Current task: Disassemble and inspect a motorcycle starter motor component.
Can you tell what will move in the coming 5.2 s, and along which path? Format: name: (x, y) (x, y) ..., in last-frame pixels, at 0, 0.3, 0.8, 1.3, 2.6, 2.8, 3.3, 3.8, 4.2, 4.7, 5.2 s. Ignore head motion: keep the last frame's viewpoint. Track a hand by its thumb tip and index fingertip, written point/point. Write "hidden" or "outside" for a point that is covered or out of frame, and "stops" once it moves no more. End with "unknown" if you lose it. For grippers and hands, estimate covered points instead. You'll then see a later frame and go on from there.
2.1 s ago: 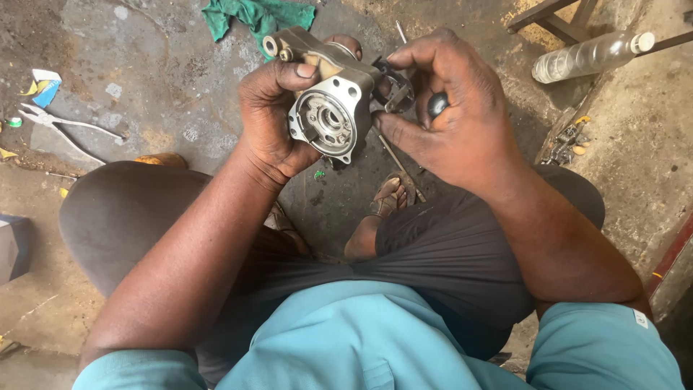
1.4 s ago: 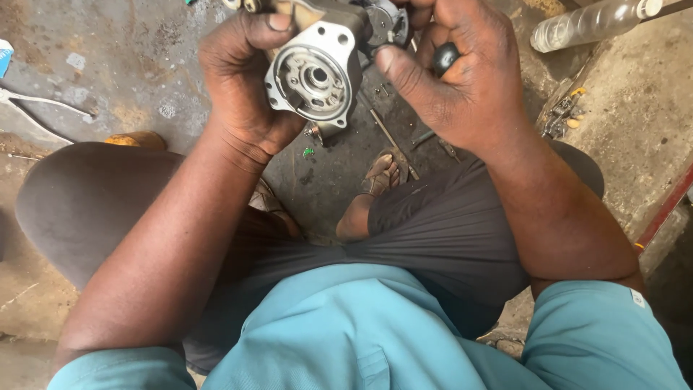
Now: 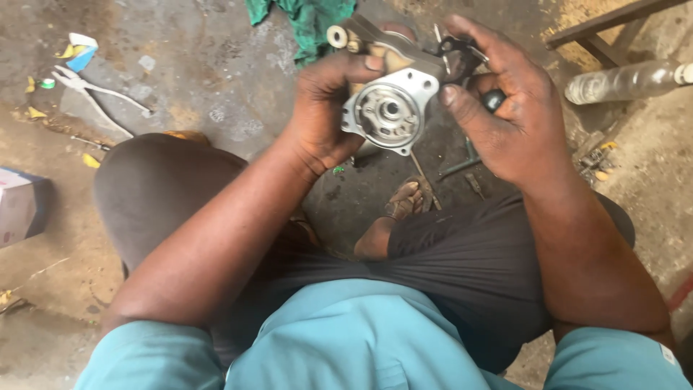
silver metal starter motor housing: (390, 95) (398, 99) (403, 99) (400, 94) (299, 20) (289, 17) (343, 34) (389, 75) (414, 58) (415, 59) (436, 54)
black brush holder plate: (459, 58) (460, 60) (442, 61) hidden hidden hidden hidden hidden (395, 124) (396, 135) hidden
green-handled screwdriver: (493, 101) (489, 103) (516, 110) (518, 147) (404, 111) (391, 114) (462, 86) (466, 111) (487, 71) (468, 88) (483, 80)
left hand: (370, 63)/(400, 43) (377, 71)/(405, 57) (384, 72)/(405, 60) (387, 56)/(401, 63) (342, 7)/outside (332, 5)/outside outside (368, 17)/(401, 33) (373, 34)/(399, 98) (379, 34)/(408, 98) (392, 77)/(366, 105)
right hand: (444, 94)/(460, 32) (447, 94)/(463, 36) (471, 89)/(486, 46) (599, 188)/(616, 199) (412, 129)/(401, 91) (397, 133)/(389, 96) (477, 108)/(464, 79) (399, 127)/(426, 59) (455, 70)/(454, 22) (461, 40)/(437, 33) (490, 35)/(453, 41)

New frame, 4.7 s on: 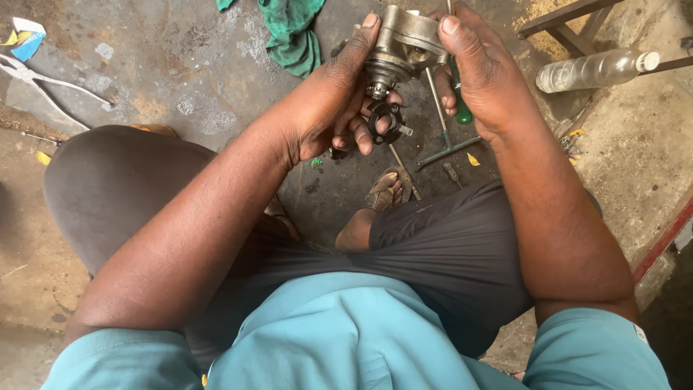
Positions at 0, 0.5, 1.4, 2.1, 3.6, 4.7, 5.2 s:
silver metal starter motor housing: (405, 43) (425, 39) (395, 32) (369, 50) (370, 51) (377, 65) (374, 79)
black brush holder plate: (386, 121) hidden hidden (419, 38) (412, 44) hidden (439, 61)
green-handled screwdriver: (457, 74) (471, 66) (469, 103) (446, 55) (446, 63) (458, 83) (485, 75)
left hand: (370, 14)/(397, 85) (383, 61)/(353, 93) (387, 35)/(364, 27) (391, 51)/(371, 40) (392, 60)/(363, 57) outside/(397, 47) (326, 13)/(395, 41)
right hand: (452, 23)/(426, 18) (480, 19)/(441, 27) (451, 21)/(440, 2) (423, 58)/(416, 26) (408, 56)/(409, 16) (428, 74)/(426, 58) (462, 63)/(459, 67)

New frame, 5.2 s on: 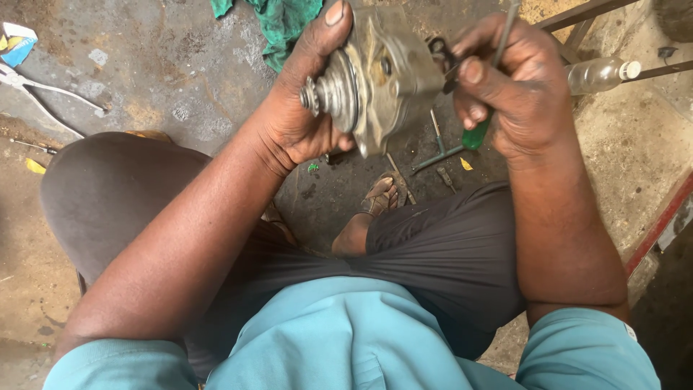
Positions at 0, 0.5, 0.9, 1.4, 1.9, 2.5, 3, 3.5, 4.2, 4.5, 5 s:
silver metal starter motor housing: (379, 81) (377, 81) (373, 113) (374, 131) (367, 137) (378, 128) (369, 106) (366, 117) (366, 127) stops
black brush holder plate: (444, 63) (434, 54) (407, 94) (393, 136) (385, 140) (409, 126) (405, 105) (395, 125) (392, 140) (392, 134) (396, 134)
green-handled screwdriver: (491, 78) (498, 98) (475, 129) (456, 184) (448, 229) (470, 141) (460, 129) (467, 163) (460, 175) (437, 187) (451, 177)
left hand: (332, 14)/(400, 43) (354, 42)/(394, 54) (365, 69)/(419, 48) (361, 119)/(429, 41) (366, 32)/(434, 104) (359, 28)/(425, 41) (334, 31)/(391, 49) (335, 33)/(400, 56) (343, 48)/(416, 17) (341, 43)/(409, 23) (343, 43)/(409, 28)
right hand: (468, 65)/(464, 69) (451, 81)/(455, 70) (415, 125)/(422, 105) (393, 166)/(404, 147) (393, 186)/(396, 166) (411, 134)/(416, 129) (411, 115)/(419, 116) (399, 153)/(408, 128) (395, 179)/(395, 147) (386, 174)/(389, 126) (387, 174)/(398, 125)

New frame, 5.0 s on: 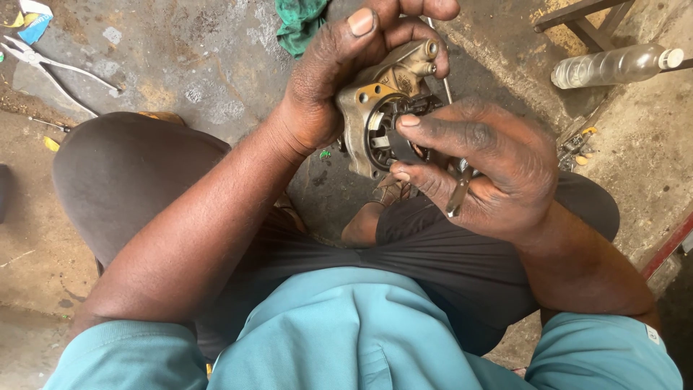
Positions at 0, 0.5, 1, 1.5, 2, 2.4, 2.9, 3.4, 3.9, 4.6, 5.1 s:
silver metal starter motor housing: (377, 117) (389, 116) (393, 94) (379, 64) (369, 52) (379, 52) (380, 63) (381, 70) (379, 69) (401, 57) (401, 58)
black brush holder plate: (407, 132) (408, 127) (406, 97) (394, 57) (383, 36) (401, 49) (397, 69) (393, 79) (393, 79) (412, 70) (410, 71)
green-handled screwdriver: (463, 180) (458, 154) (447, 122) (430, 109) (417, 113) (431, 128) (409, 154) (418, 150) (440, 127) (469, 65) (461, 56)
left hand: (354, 32)/(426, 16) (392, 26)/(437, 36) (387, 22)/(421, 37) (343, 1)/outside outside (377, 26)/outside (382, 54)/outside (382, 57)/outside (380, 57)/outside (388, 74)/outside (396, 84)/(395, 15)
right hand: (395, 174)/(409, 123) (419, 151)/(416, 127) (414, 118)/(417, 98) (382, 112)/(399, 48) (373, 100)/(410, 28) (377, 103)/(428, 44) (377, 120)/(394, 80) (376, 113)/(408, 68) (369, 123)/(419, 74) (419, 92)/(428, 22) (415, 95)/(431, 25)

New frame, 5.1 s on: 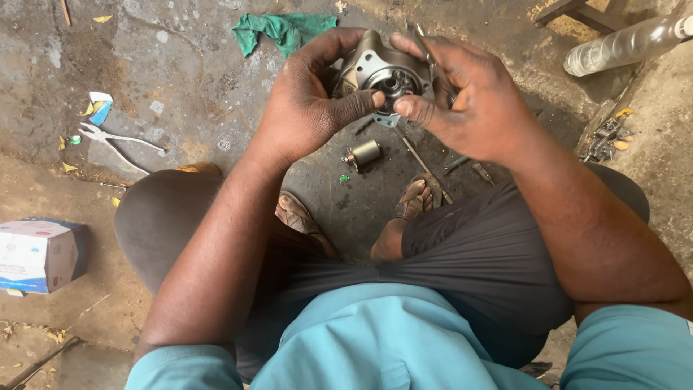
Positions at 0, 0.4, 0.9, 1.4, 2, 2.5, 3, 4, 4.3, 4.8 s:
silver metal starter motor housing: (381, 78) (385, 73) (386, 69) (373, 58) (375, 59) (357, 68) (341, 68) (376, 39) (376, 38) (392, 63)
black brush holder plate: (392, 89) (398, 82) (399, 74) (388, 60) (389, 60) hidden hidden (380, 35) (380, 33) (396, 58)
green-handled screwdriver: (435, 67) (444, 70) (449, 68) (467, 69) (451, 73) (423, 77) (430, 74) (441, 27) (445, 11) (580, 10)
left hand: (382, 103)/(371, 41) (387, 96)/(371, 42) (391, 88)/(363, 47) (382, 70)/(345, 45) (385, 69)/(347, 44) (341, 35)/(362, 38) (330, 26)/(352, 32) (347, 23)/(352, 17) (346, 25)/(353, 20) (365, 36)/(381, 39)
right hand: (398, 110)/(402, 44) (409, 96)/(401, 46) (425, 80)/(402, 34) (419, 69)/(421, 34) (422, 56)/(435, 39) (426, 96)/(428, 88) (432, 80)/(437, 78) (429, 49)/(428, 49) (439, 15)/(435, 17) outside

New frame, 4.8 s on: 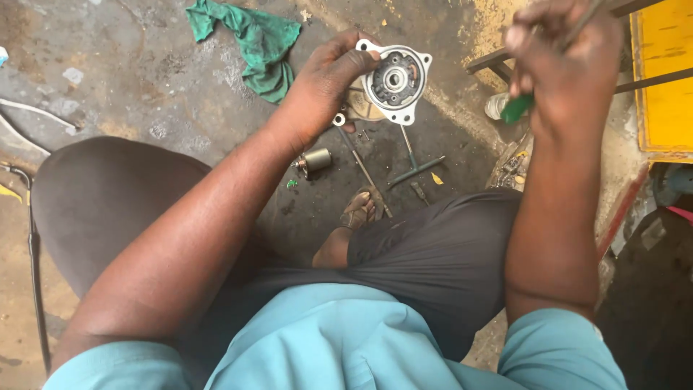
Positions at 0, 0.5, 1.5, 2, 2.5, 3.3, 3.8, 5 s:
silver metal starter motor housing: (391, 83) (394, 75) (397, 84) (401, 94) (393, 108) (384, 102) (384, 103) (386, 97)
black brush holder plate: (395, 80) (399, 71) (401, 79) (405, 92) (403, 113) (393, 110) (395, 113) (396, 103)
green-handled screwdriver: (547, 63) (535, 91) (503, 111) (494, 109) (452, 117) (436, 123) (438, 117) (423, 117)
small metal screw: hidden (490, 61) (447, 97) (440, 94) (402, 93) (393, 90) stops
left hand: (371, 55)/(379, 60) (371, 50)/(379, 55) (379, 65)/(376, 59) (383, 75)/(383, 67) (393, 94)/(379, 81) (382, 86)/(367, 75) (383, 89)/(368, 75) (381, 86)/(365, 83)
right hand: (511, 28)/(526, 15) (486, 71)/(499, 59) (447, 101)/(460, 91) (439, 102)/(452, 91) (404, 105)/(410, 90) (392, 97)/(395, 83) (392, 94)/(399, 83) (393, 89)/(404, 85)

